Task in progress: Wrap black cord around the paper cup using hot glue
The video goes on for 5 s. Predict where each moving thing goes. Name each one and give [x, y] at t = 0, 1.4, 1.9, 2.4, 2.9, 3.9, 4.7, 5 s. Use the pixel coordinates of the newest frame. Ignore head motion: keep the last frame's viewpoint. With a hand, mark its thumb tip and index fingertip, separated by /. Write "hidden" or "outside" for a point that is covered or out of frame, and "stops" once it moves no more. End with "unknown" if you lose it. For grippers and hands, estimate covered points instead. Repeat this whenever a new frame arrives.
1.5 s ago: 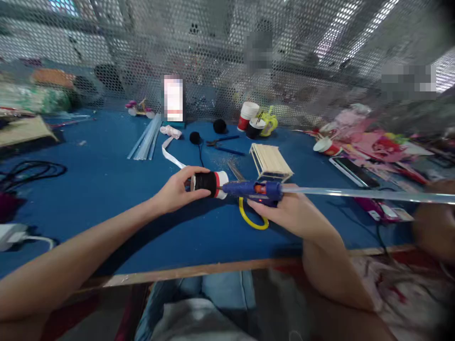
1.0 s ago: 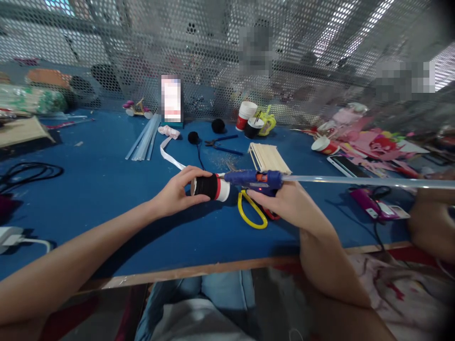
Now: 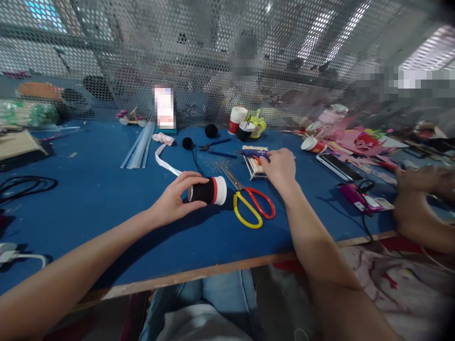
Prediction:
paper cup wrapped in black cord: [208, 191] [214, 201] [214, 198] [211, 197] [210, 199] [211, 203] [211, 205] [206, 192]
left hand: [204, 203]/[209, 182] [209, 213]/[211, 187] [207, 212]/[212, 188] [206, 205]/[209, 187] [201, 209]/[208, 190] [208, 216]/[215, 191] [205, 216]/[214, 191] [203, 204]/[209, 182]
right hand: [262, 156]/[267, 154] [219, 163]/[227, 170] [213, 173]/[222, 178] [210, 175]/[218, 181] [208, 179]/[218, 183] [198, 172]/[205, 176] [268, 161]/[272, 155] [252, 168]/[255, 170]

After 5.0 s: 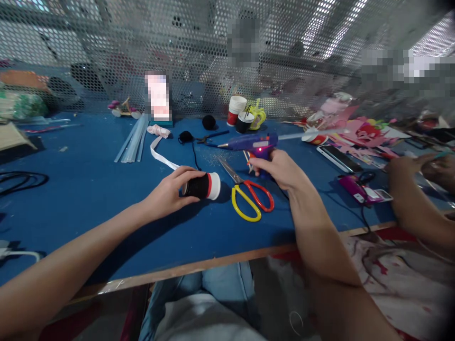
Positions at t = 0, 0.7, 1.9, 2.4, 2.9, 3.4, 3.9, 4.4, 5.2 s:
paper cup wrapped in black cord: [203, 186] [197, 177] [197, 176] [199, 180] [201, 182] [199, 180] [197, 178] [198, 177] [202, 183]
blue hot glue gun: [255, 145] [239, 174] [237, 185] [240, 178] [238, 175] [239, 176] [240, 181] [241, 178] [239, 169]
left hand: [200, 198]/[205, 175] [197, 187]/[199, 166] [196, 187]/[199, 166] [195, 191]/[202, 171] [194, 192]/[204, 176] [195, 191]/[203, 170] [195, 189]/[197, 167] [196, 189]/[198, 167] [196, 195]/[206, 178]
right hand: [250, 160]/[253, 162] [234, 183]/[232, 186] [236, 192]/[239, 193] [237, 186]/[238, 188] [236, 181]/[236, 185] [237, 183]/[234, 186] [237, 189]/[238, 192] [238, 186]/[237, 190] [234, 180]/[238, 184]

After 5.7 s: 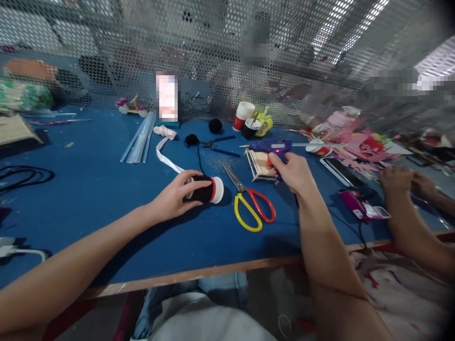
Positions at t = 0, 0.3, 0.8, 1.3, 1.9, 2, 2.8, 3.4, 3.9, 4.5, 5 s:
paper cup wrapped in black cord: [205, 189] [206, 191] [209, 194] [210, 195] [213, 204] [214, 204] [215, 200] [214, 200] [215, 199] [211, 199] [214, 207]
blue hot glue gun: [274, 150] [265, 154] [269, 162] stops
ball of black cord with loose strand: [191, 140] [191, 140] [191, 140] [193, 142] [194, 145] [194, 145] [195, 146] [195, 146] [195, 146] [194, 146] [195, 151]
left hand: [200, 201]/[210, 184] [200, 202]/[211, 185] [202, 205]/[214, 193] [204, 208]/[213, 184] [209, 217]/[215, 190] [209, 217]/[215, 190] [207, 218]/[216, 194] [207, 212]/[215, 189] [207, 212]/[215, 187] [209, 209]/[208, 186] [208, 219]/[220, 192]
right hand: [268, 155]/[272, 165] [263, 157]/[270, 164] [216, 169]/[215, 183] [218, 169]/[219, 172] [221, 169]/[224, 172] [220, 171]/[223, 175] [216, 178]/[219, 183] [218, 178]/[220, 181] [219, 176]/[220, 184] [215, 180]/[218, 185] [210, 181]/[212, 185]

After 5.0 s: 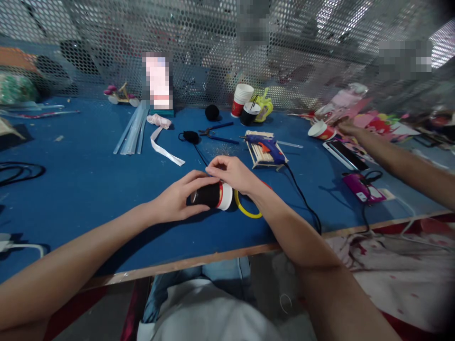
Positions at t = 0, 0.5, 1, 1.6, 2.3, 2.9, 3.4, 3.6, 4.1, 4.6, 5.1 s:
paper cup wrapped in black cord: [213, 195] [209, 192] [212, 201] [211, 202] [205, 184] [205, 183] [204, 182] stops
blue hot glue gun: [268, 145] [268, 145] [268, 145] [268, 145] [266, 142] [267, 144] [267, 136] [258, 148] [247, 171] stops
ball of black cord with loose strand: [191, 137] [190, 137] [187, 139] [202, 119] [208, 119] stops
left hand: [207, 207]/[218, 179] [207, 205]/[214, 179] [209, 214]/[217, 184] [209, 215]/[217, 187] [202, 196]/[208, 172] [203, 196]/[206, 172] [203, 195]/[205, 171] [200, 192]/[203, 167] [199, 191]/[201, 166] [199, 190]/[202, 167] [198, 192]/[205, 169]
right hand: [207, 169]/[210, 173] [224, 150]/[224, 154] [186, 146]/[184, 145] [187, 123]/[186, 125] [269, 153]/[271, 155] [270, 154]/[271, 153] [262, 151]/[262, 149] [251, 163]/[250, 163] [240, 181]/[252, 187] [242, 184]/[249, 191] [242, 184]/[253, 189]

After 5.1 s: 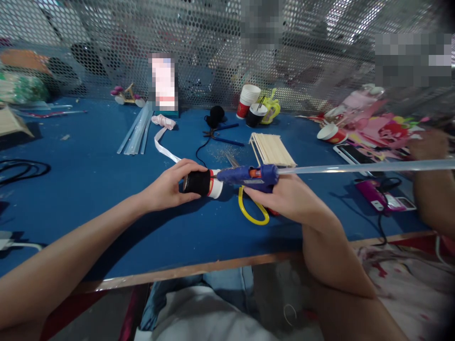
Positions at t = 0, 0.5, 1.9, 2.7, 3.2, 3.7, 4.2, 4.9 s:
blue hot glue gun: [253, 177] [254, 183] [256, 176] [253, 184] [256, 177] [255, 165] [278, 137] [272, 144]
left hand: [200, 195]/[208, 171] [199, 195]/[209, 172] [199, 198]/[210, 177] [201, 196]/[206, 171] [200, 197]/[210, 175] [201, 198]/[211, 178] [201, 198]/[211, 177] [202, 199]/[213, 180]
right hand: [248, 189]/[258, 194] [252, 193]/[256, 201] [250, 186]/[265, 193] [254, 196]/[250, 198] [251, 188]/[264, 196] [249, 177]/[260, 184] [274, 141]/[279, 150] [272, 147]/[281, 147]

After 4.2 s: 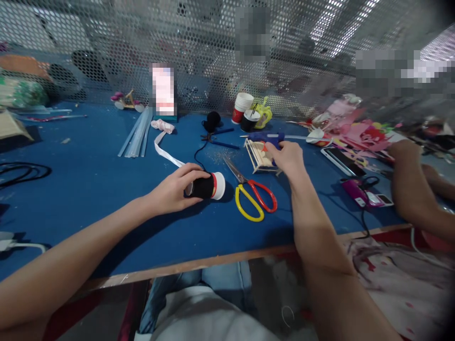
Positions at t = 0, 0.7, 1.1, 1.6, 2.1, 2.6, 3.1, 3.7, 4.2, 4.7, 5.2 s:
paper cup wrapped in black cord: [207, 186] [210, 187] [210, 187] [211, 189] [214, 192] [215, 192] [217, 193] [217, 196] [217, 194] stops
blue hot glue gun: [270, 140] [265, 147] [264, 148] [268, 151] stops
left hand: [201, 197]/[210, 177] [202, 198]/[212, 179] [203, 198]/[213, 179] [203, 199]/[214, 180] [204, 202]/[218, 187] [203, 201]/[218, 188] [205, 203]/[219, 185] [210, 211]/[218, 183] [209, 206]/[218, 185] [209, 205]/[218, 188] [209, 204]/[217, 180]
right hand: [267, 144]/[272, 152] [265, 150]/[273, 150] [266, 153]/[271, 150] [244, 150]/[245, 159] [212, 167]/[204, 183] [220, 166]/[214, 176] [218, 173]/[218, 175] [225, 166]/[223, 162] [221, 171]/[219, 167] [219, 171]/[218, 168] [218, 171]/[217, 164]

